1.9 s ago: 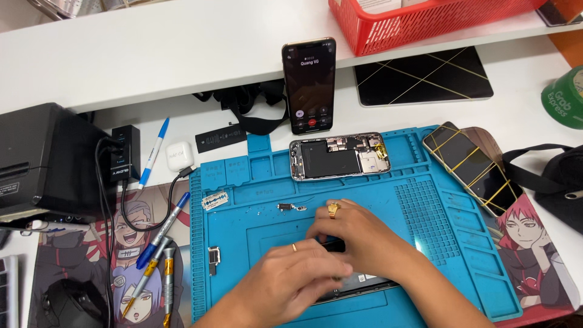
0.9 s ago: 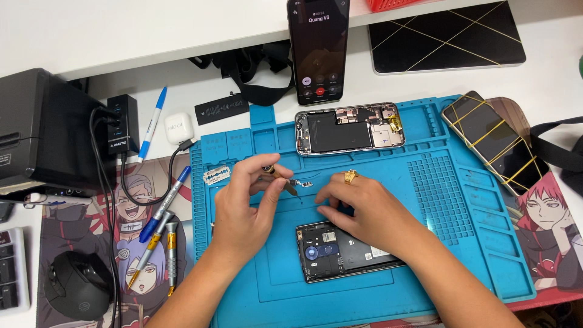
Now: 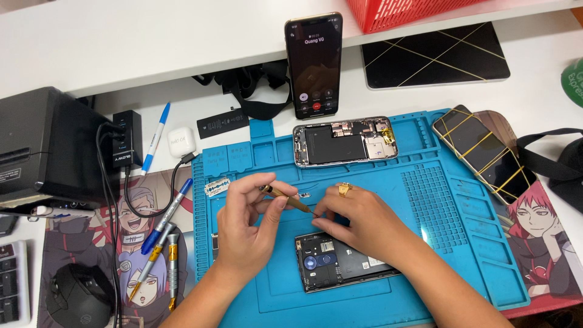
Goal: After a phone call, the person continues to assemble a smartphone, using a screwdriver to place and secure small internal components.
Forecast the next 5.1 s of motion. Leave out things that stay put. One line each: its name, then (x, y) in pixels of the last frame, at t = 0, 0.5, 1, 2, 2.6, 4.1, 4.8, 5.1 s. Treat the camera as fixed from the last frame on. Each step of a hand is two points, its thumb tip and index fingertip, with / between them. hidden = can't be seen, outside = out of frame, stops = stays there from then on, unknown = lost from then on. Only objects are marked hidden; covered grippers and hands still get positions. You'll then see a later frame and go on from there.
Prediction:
left hand: (281, 200)/(273, 180) (283, 201)/(274, 180) (289, 206)/(280, 186) (291, 208)/(283, 188) (292, 208)/(283, 189) (293, 208)/(284, 187) (289, 203)/(278, 186) (286, 208)/(278, 187)

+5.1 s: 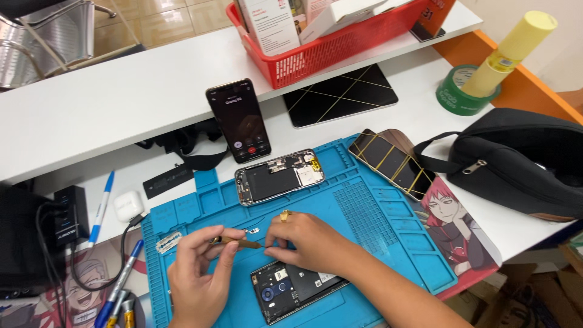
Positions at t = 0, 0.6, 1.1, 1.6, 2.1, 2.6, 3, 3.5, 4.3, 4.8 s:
gold precision screwdriver: (239, 243) (241, 244) (239, 244) (239, 244) (239, 244) (237, 246) (233, 245) (235, 246) (234, 261) (247, 262)
black opened smartphone with blue camera module: (299, 286) (299, 286) (299, 286) (299, 286) (299, 286) (299, 286) (299, 286) (299, 286) (297, 282) (297, 268)
left hand: (233, 246)/(221, 229) (238, 246)/(228, 230) (237, 246)/(228, 229) (238, 244)/(229, 229) (237, 245)/(227, 230) (235, 245)/(228, 231) (235, 246)/(221, 227) (235, 247)/(222, 231) (237, 253)/(228, 234) (259, 265)/(250, 246)
right hand: (266, 253)/(273, 251) (268, 254)/(273, 252) (268, 254)/(272, 253) (269, 254)/(273, 252) (268, 261)/(268, 250) (268, 261)/(267, 252) (268, 261)/(266, 250) (268, 261)/(267, 250) (268, 256)/(261, 251) (247, 280)/(257, 281)

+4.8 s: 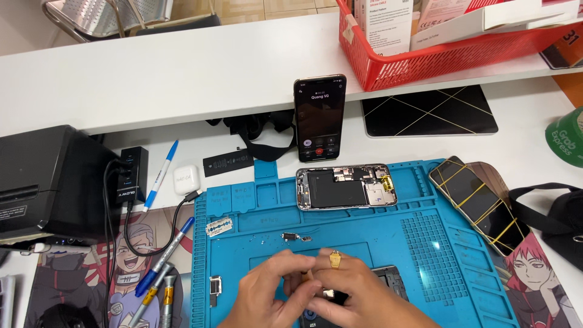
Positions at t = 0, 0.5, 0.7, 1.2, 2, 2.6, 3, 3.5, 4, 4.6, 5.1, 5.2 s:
gold precision screwdriver: (304, 276) (306, 264) (303, 262) (304, 261) (286, 247) (328, 291) hidden hidden hidden hidden hidden hidden
black opened smartphone with blue camera module: (355, 297) (354, 296) (352, 297) (351, 299) (351, 303) (355, 276) (355, 275) (355, 276) (356, 278) stops
left hand: (316, 282)/(311, 260) (316, 278)/(308, 237) (314, 273)/(308, 237) (318, 277)/(304, 232) (288, 250)/(269, 220) (329, 303)/(324, 283) (341, 309)/(339, 292) (349, 312)/(367, 318) outside (353, 320)/outside outside outside
right hand: (300, 296)/(308, 297) (305, 289)/(316, 292) (305, 295)/(311, 296) (307, 287)/(319, 292) (336, 281)/(331, 273) (347, 254)/(340, 251) (345, 254)/(340, 251) (346, 254)/(339, 252) (345, 254)/(339, 252) (345, 254)/(341, 252) (343, 257)/(338, 256) (342, 258)/(338, 257)

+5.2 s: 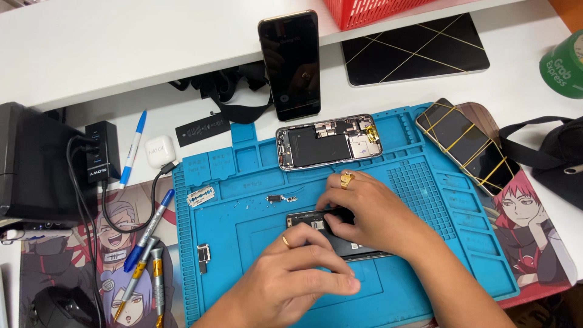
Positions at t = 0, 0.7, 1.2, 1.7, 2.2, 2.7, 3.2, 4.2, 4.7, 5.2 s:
gold precision screwdriver: hidden hidden hidden hidden hidden hidden hidden (284, 227) (283, 213) (280, 209)
left hand: (334, 279)/(355, 286) (275, 216)/(270, 206) (281, 216)/(280, 204) (281, 223)/(289, 212) (282, 214)/(278, 204) (280, 215)/(280, 201) (281, 216)/(280, 202) (280, 223)/(299, 209) (288, 222)/(288, 195) (284, 226)/(280, 188)
right hand: (328, 215)/(324, 214) (322, 226)/(316, 222) (322, 227)/(316, 221) (323, 224)/(316, 221) (322, 226)/(316, 221) (323, 225)/(316, 221) (322, 226)/(316, 221) (322, 225)/(312, 219) stops

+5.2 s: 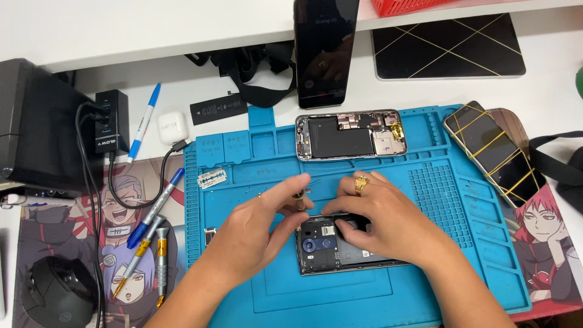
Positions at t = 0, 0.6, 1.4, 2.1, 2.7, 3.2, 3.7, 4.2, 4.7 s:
gold precision screwdriver: (300, 201) (268, 181) (298, 210) (297, 223) (300, 218) (302, 214) (269, 170) (262, 172) (258, 169)
left hand: (301, 220)/(303, 180) (275, 197)/(269, 183) (298, 222)/(302, 189) (309, 229)/(306, 207) (300, 224)/(316, 209) (303, 225)/(315, 197) (266, 191)/(266, 152) (266, 193)/(257, 184) (263, 189)/(251, 180)
right hand: (337, 222)/(325, 219) (337, 230)/(324, 226) (340, 229)/(329, 227) (339, 229)/(330, 227) (341, 228)/(329, 227) (339, 230)/(330, 226) (338, 228)/(330, 225) (337, 228)/(328, 226) (332, 184)/(328, 174)

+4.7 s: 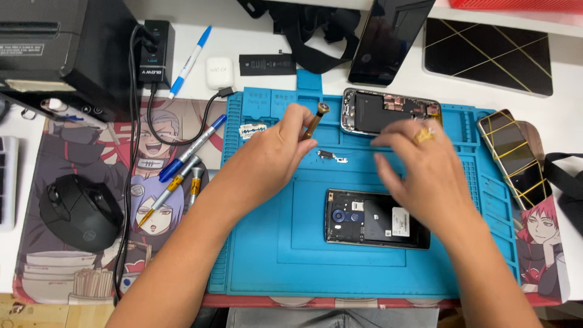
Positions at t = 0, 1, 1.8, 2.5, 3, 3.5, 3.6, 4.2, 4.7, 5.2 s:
gold precision screwdriver: (313, 125) (312, 125) (315, 128) (366, 180) (375, 189) (386, 199) (388, 201) (369, 180) (323, 139) (334, 154)
left hand: (313, 145)/(304, 134) (311, 142)/(308, 127) (315, 145)/(312, 129) (363, 191)/(378, 164) (386, 202)/(415, 196) (383, 204)/(412, 189) (381, 203)/(415, 190) (366, 198)/(379, 148) (326, 158)/(324, 143) (339, 171)/(345, 142)
right hand: (377, 154)/(376, 144) (406, 81)/(409, 84) (404, 103)/(402, 104) (380, 199)/(374, 196) (378, 204)/(382, 200) (369, 204)/(374, 203) (369, 203)/(373, 202) (367, 201)/(369, 200) (367, 204)/(360, 202) (367, 203)/(359, 198)

